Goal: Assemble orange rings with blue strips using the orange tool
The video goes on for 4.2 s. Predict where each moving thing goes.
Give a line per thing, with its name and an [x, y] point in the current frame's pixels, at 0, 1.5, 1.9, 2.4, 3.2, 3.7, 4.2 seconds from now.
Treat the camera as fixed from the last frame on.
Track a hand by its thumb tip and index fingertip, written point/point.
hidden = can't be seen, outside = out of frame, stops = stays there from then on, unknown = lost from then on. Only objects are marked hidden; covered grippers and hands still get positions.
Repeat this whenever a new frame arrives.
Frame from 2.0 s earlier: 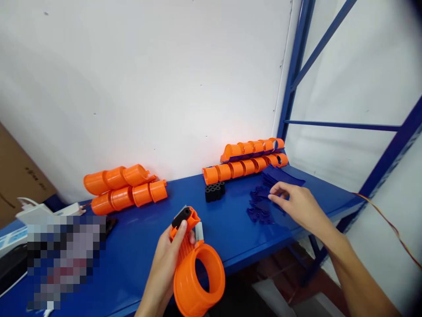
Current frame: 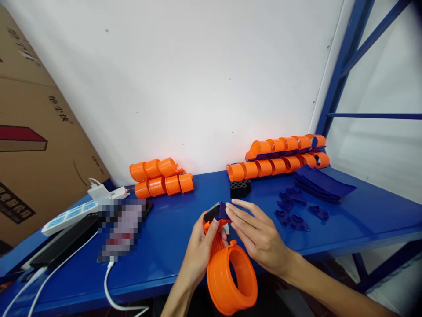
orange ring-shaped tape dispenser body: [228, 265] [214, 235] [217, 245] [227, 245] [224, 250] [225, 254] [225, 254]
small blue plastic clip: [223, 211] [194, 209] [198, 209] [197, 211] [197, 212] [200, 213] [200, 212]
curved blue strip: hidden [303, 181] [307, 177] [221, 210] [223, 214] [220, 216] [220, 217]
left hand: [222, 218]/[222, 216] [202, 206]/[209, 207] [205, 209]/[210, 211] [207, 211]/[209, 209] [204, 209]/[208, 211] [208, 212]/[207, 213] [209, 212]/[204, 212]
right hand: [239, 226]/[224, 211] [305, 176]/[312, 187] [310, 169]/[306, 174] [235, 211]/[229, 215] [238, 215]/[231, 219] [234, 222]/[219, 212] [232, 223]/[219, 213]

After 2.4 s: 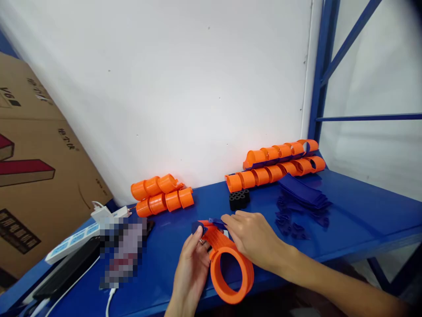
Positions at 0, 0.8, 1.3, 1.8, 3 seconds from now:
orange ring-shaped tape dispenser body: [228, 262] [225, 268] [226, 271] [226, 272] [238, 154]
curved blue strip: [220, 225] [221, 229] [219, 231] [219, 232] [242, 163]
left hand: [206, 227]/[208, 224] [203, 226]/[207, 227] [207, 228]/[206, 230] [207, 229]/[204, 228] [192, 226]/[200, 221]
right hand: [233, 225]/[228, 230] [236, 229]/[231, 234] [233, 236]/[218, 228] [231, 238]/[218, 229] [249, 144]/[246, 156]

